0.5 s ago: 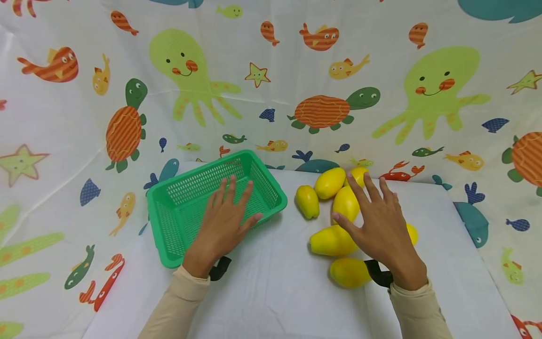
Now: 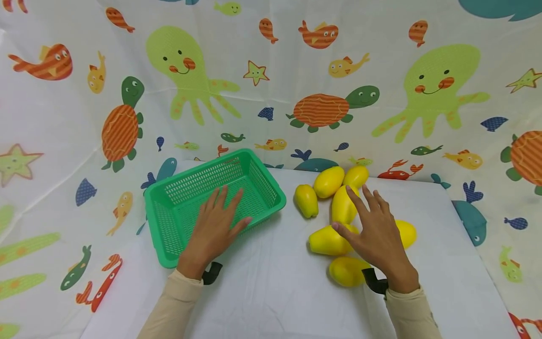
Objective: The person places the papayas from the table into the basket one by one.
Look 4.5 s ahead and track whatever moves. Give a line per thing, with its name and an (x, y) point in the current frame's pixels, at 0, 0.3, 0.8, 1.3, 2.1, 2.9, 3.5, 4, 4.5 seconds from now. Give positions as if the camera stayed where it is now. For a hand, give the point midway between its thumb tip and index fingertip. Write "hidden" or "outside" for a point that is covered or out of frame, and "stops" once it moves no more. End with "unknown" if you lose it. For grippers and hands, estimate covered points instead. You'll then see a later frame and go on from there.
green plastic basket: (213, 204) (213, 204) (213, 204) (214, 205) (218, 209) (217, 214) (221, 217) (226, 218) (230, 220)
large yellow papaya: (334, 240) (334, 240) (334, 240) (333, 238) (329, 239) (330, 237) (334, 232) (333, 227) (325, 222)
left hand: (241, 206) (239, 212) (240, 225) (241, 229) (239, 239) (234, 248) (233, 255) (234, 261) (237, 266)
right hand: (336, 208) (335, 216) (332, 231) (328, 239) (325, 238) (326, 237) (331, 231) (330, 227) (322, 223)

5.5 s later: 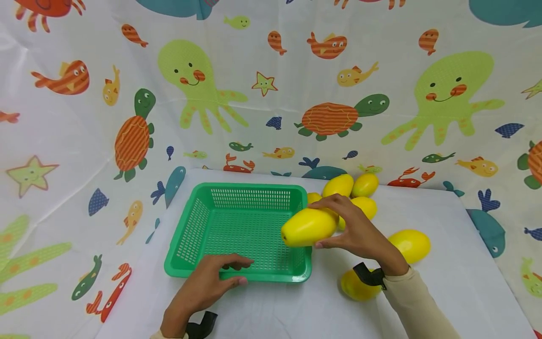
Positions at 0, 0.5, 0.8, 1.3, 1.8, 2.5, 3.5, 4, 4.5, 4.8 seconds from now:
large yellow papaya: (309, 227) (304, 226) (302, 225) (298, 229) (294, 229) (292, 231) (284, 237) (283, 241) (283, 244) (282, 247)
left hand: (246, 273) (216, 243) (200, 234) (190, 225) (184, 219) stops
right hand: (307, 228) (301, 226) (299, 226) (295, 229) (290, 228) (288, 230) (278, 237) (276, 240) (275, 244) (275, 247)

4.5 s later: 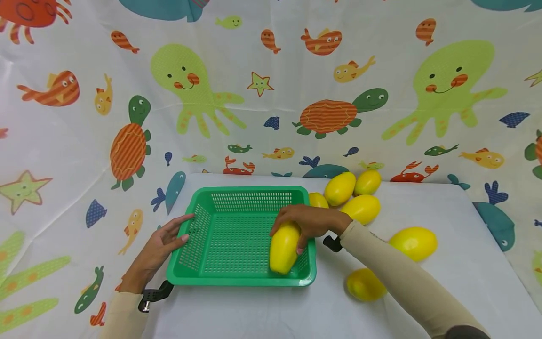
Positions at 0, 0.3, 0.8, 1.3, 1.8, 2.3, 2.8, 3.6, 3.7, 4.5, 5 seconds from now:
right hand: (277, 247) (277, 250) (277, 249) (275, 246) (281, 243) (294, 244) (306, 245) (329, 254) (332, 256) (351, 270) (352, 276)

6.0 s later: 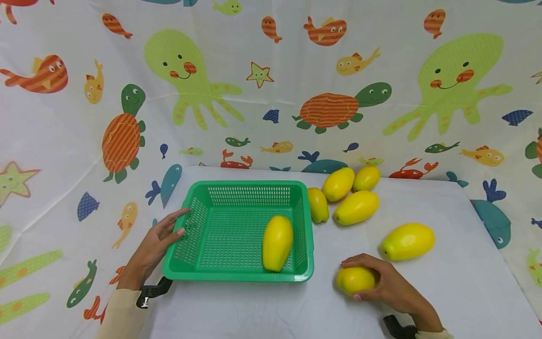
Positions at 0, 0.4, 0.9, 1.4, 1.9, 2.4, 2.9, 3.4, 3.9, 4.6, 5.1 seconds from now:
small yellow papaya: (357, 280) (355, 274) (349, 264) (340, 254) (327, 246) (315, 242) (302, 242) (293, 240) (282, 238) (268, 229) (269, 214)
right hand: (344, 280) (342, 274) (334, 265) (325, 257) (313, 251) (301, 246) (287, 246) (276, 246) (265, 243) (251, 234) (253, 218)

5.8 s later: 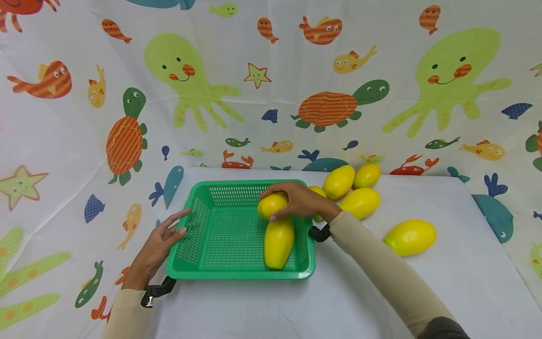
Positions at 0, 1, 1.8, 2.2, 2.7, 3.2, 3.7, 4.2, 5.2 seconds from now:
small yellow papaya: (274, 204) (269, 202) (255, 212) (249, 224) (248, 240) (249, 248) (249, 251) (249, 248) (254, 244)
right hand: (259, 209) (255, 207) (242, 218) (235, 231) (235, 250) (237, 259) (239, 264) (236, 259) (251, 214)

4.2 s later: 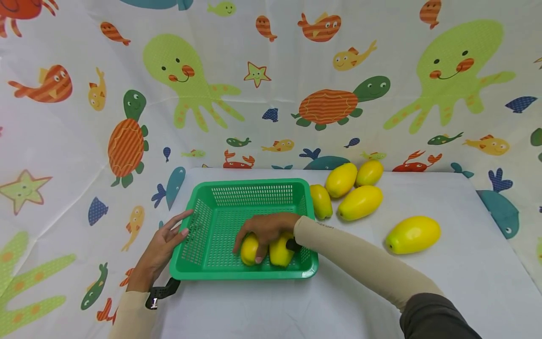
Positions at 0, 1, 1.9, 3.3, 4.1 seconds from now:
right hand: (239, 259) (253, 214) (298, 173) (310, 191) (308, 199)

